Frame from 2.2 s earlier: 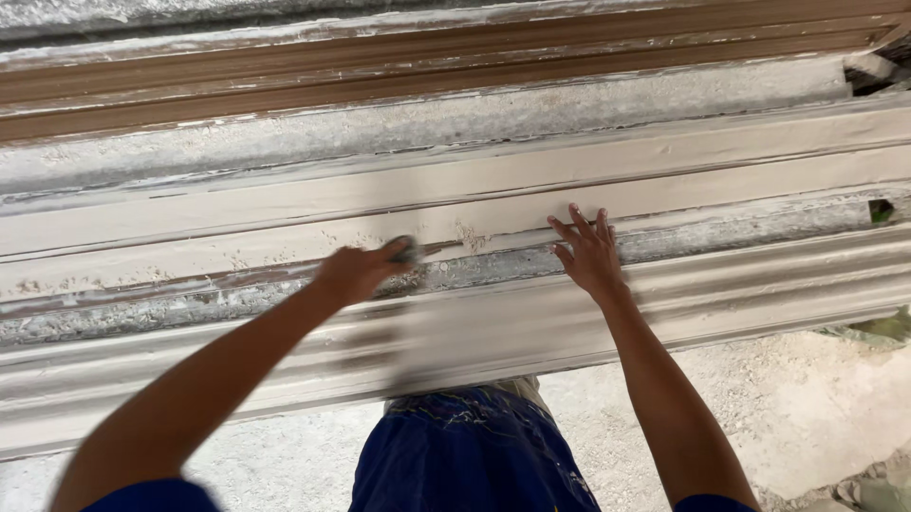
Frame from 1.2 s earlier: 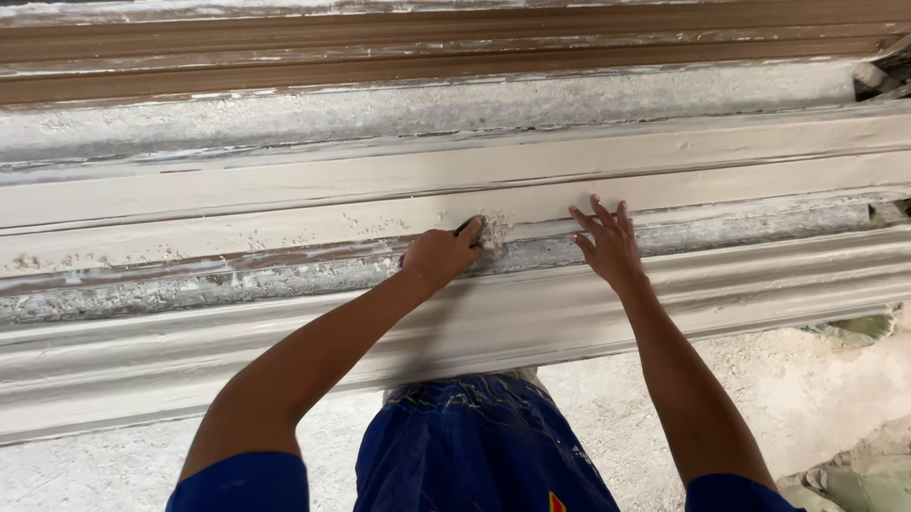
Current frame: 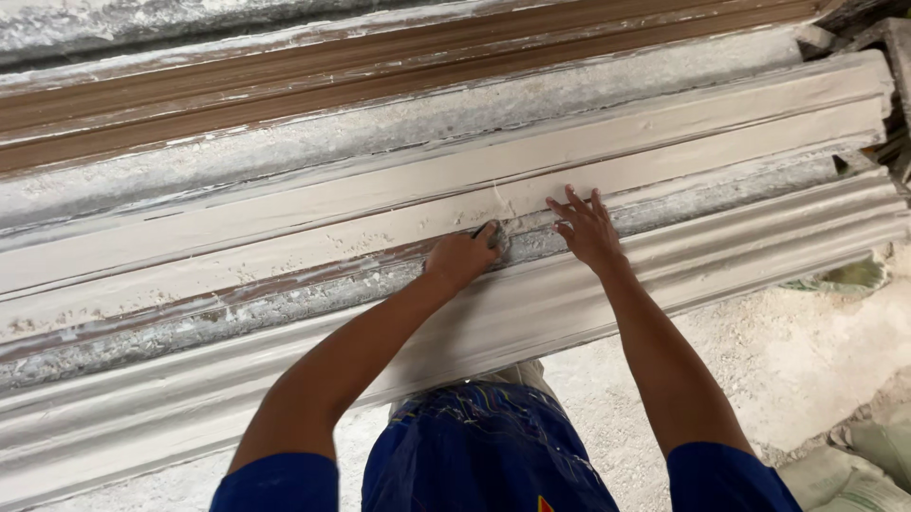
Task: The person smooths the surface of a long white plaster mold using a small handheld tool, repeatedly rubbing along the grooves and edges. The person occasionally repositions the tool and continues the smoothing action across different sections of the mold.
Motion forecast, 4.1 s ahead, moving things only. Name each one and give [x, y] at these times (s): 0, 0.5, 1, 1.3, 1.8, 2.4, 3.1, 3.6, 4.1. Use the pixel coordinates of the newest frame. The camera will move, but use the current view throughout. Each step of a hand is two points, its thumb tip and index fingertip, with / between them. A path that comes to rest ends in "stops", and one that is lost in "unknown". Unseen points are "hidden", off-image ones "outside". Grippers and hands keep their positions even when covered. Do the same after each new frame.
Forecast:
putty knife with purple and yellow handle: [478, 239] [470, 244] [408, 253] [492, 228] [510, 228] [521, 224] [554, 224] [534, 237] [514, 241]
left hand: [474, 260]/[493, 252] [455, 265]/[484, 256] [412, 265]/[442, 252] [490, 248]/[516, 239] [502, 244]/[528, 238] [510, 246]/[543, 236] [539, 249]/[568, 226] [527, 255]/[557, 242] [500, 251]/[540, 234]
right hand: [551, 228]/[546, 199] [547, 230]/[549, 195] [586, 222]/[589, 184] [579, 221]/[576, 192] [588, 219]/[582, 192] [597, 225]/[586, 191] [626, 214]/[619, 186] [684, 214]/[689, 173] [687, 212]/[684, 174]

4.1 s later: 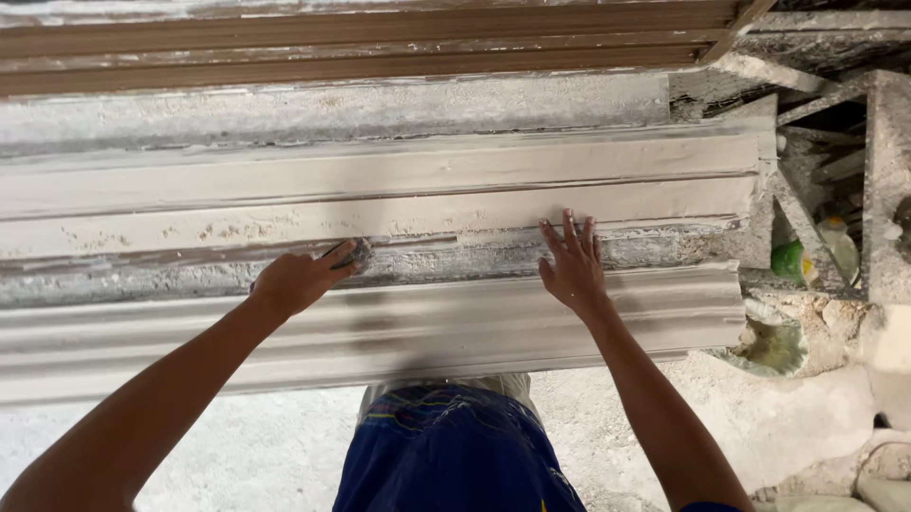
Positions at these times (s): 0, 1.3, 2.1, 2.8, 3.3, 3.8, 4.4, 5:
putty knife with purple and yellow handle: [335, 260] [445, 256] [416, 256] [441, 259] [462, 265] [439, 270] [534, 250] [558, 250]
left hand: [316, 268]/[366, 257] [434, 275]/[459, 265] [406, 275]/[435, 266] [427, 275]/[464, 264] [448, 277]/[488, 270] [429, 289]/[459, 275] [524, 263]/[559, 250] [538, 262]/[576, 254]
right hand: [542, 259]/[543, 219] [543, 262]/[538, 223] [555, 267]/[548, 226] [632, 258]/[636, 223] [629, 250]/[633, 225] [615, 256]/[617, 227] [624, 257]/[619, 230] [634, 263]/[631, 228]

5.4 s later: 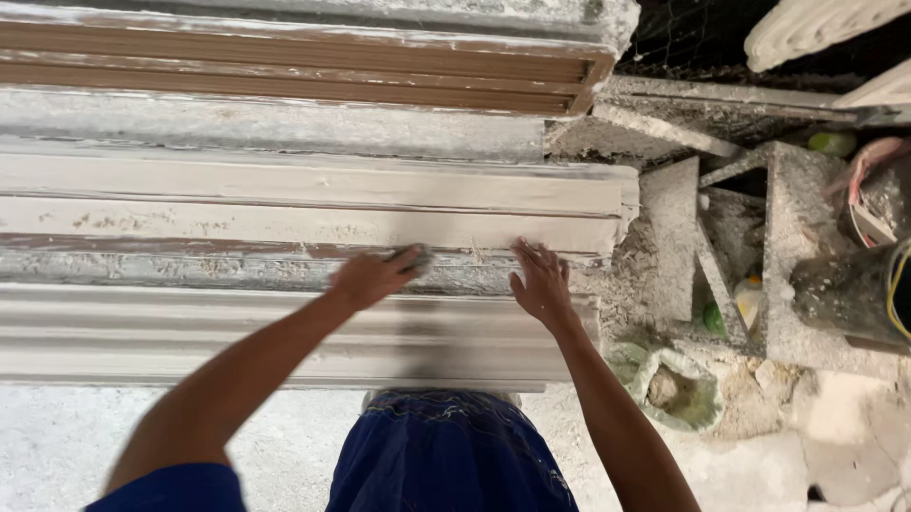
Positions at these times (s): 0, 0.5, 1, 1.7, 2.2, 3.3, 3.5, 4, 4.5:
putty knife with purple and yellow handle: [400, 262] [398, 254] [395, 268] [410, 288] [445, 276] [422, 285] [500, 277] [522, 279] [563, 284]
left hand: [388, 276]/[425, 269] [399, 272]/[393, 259] [404, 269]/[405, 277] [389, 308]/[436, 293] [426, 288]/[466, 283] [404, 294]/[452, 294] [478, 294]/[516, 290] [504, 296]/[544, 290] [553, 297]/[577, 289]
right hand: [514, 278]/[516, 249] [474, 261]/[471, 251] [458, 250]/[462, 246] [579, 279]/[616, 255] [595, 276]/[607, 268] [595, 280]/[597, 285] [594, 279]/[596, 283] [598, 286]/[599, 294] [595, 294]/[594, 294]

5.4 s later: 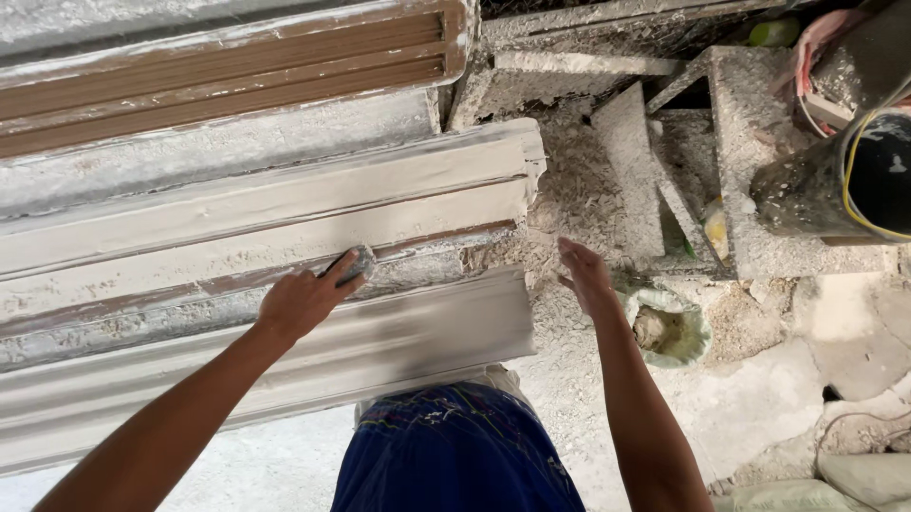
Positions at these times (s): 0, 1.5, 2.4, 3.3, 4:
putty knife with purple and yellow handle: [337, 269] [474, 243] [362, 257] outside outside
left hand: [321, 288]/[362, 274] [473, 258]/[501, 244] [367, 279]/[357, 241] outside outside
right hand: [564, 250]/[562, 237] [541, 243]/[536, 229] [525, 220]/[529, 218] outside outside

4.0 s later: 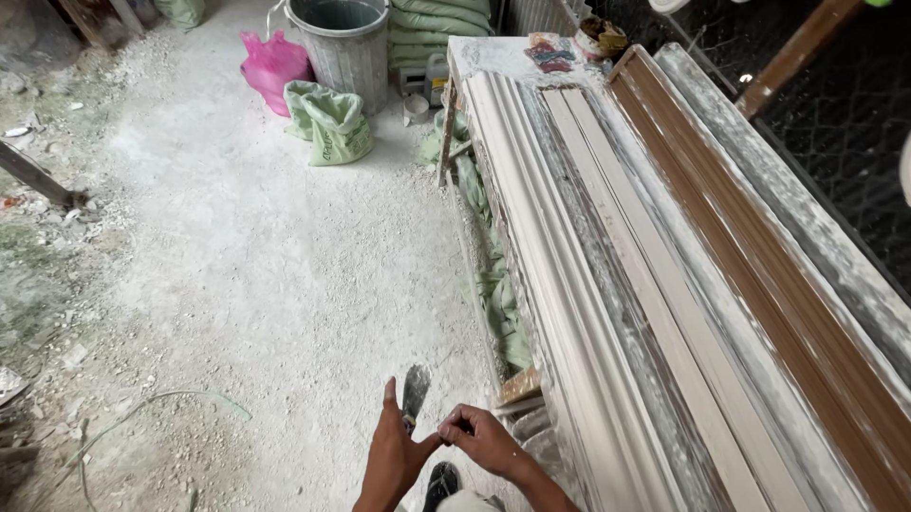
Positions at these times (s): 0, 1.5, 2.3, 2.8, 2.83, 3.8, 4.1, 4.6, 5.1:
putty knife with purple and yellow handle: [411, 407] [404, 154] [457, 126] [464, 117] [463, 113] [436, 67] [434, 73] [459, 45] [526, 54]
left hand: [444, 433]/[388, 378] [411, 151]/[393, 149] [460, 124]/[461, 129] [462, 115]/[466, 121] [459, 111]/[464, 119] [434, 66]/[437, 81] [434, 77]/[439, 84] [460, 47]/[461, 40] [520, 50]/[529, 45]
right hand: [442, 430]/[444, 435] [449, 128]/[453, 141] [473, 115]/[473, 121] [477, 118]/[477, 125] [477, 118]/[477, 125] [457, 102]/[455, 111] [454, 82]/[453, 90] [472, 68]/[471, 76] [519, 68]/[535, 64]

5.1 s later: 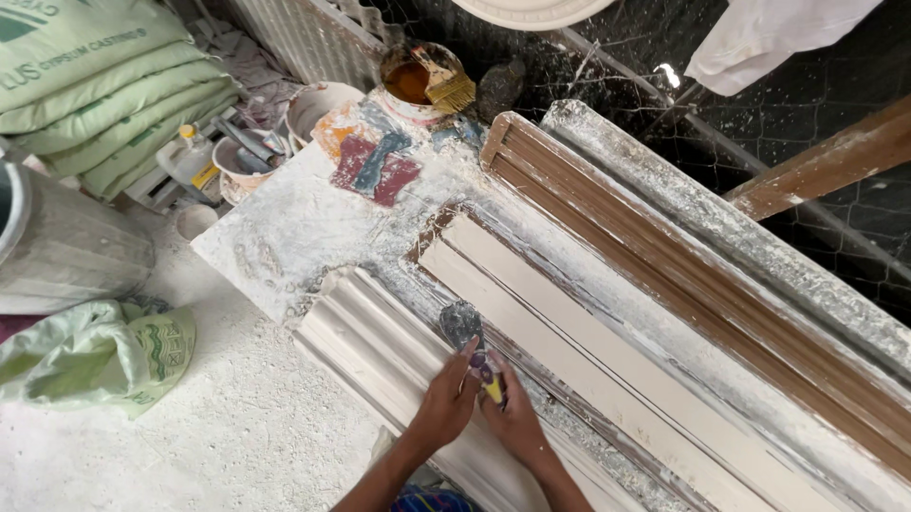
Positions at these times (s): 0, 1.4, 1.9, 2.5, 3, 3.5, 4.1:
putty knife with purple and yellow handle: [474, 353] [458, 251] [456, 249] [452, 249] [450, 249] stops
left hand: [473, 373]/[472, 336] [452, 256]/[456, 236] [446, 253]/[449, 231] [444, 250]/[446, 226] stops
right hand: [480, 391]/[488, 349] [462, 259]/[468, 249] [454, 254]/[460, 241] [448, 251]/[456, 239] stops

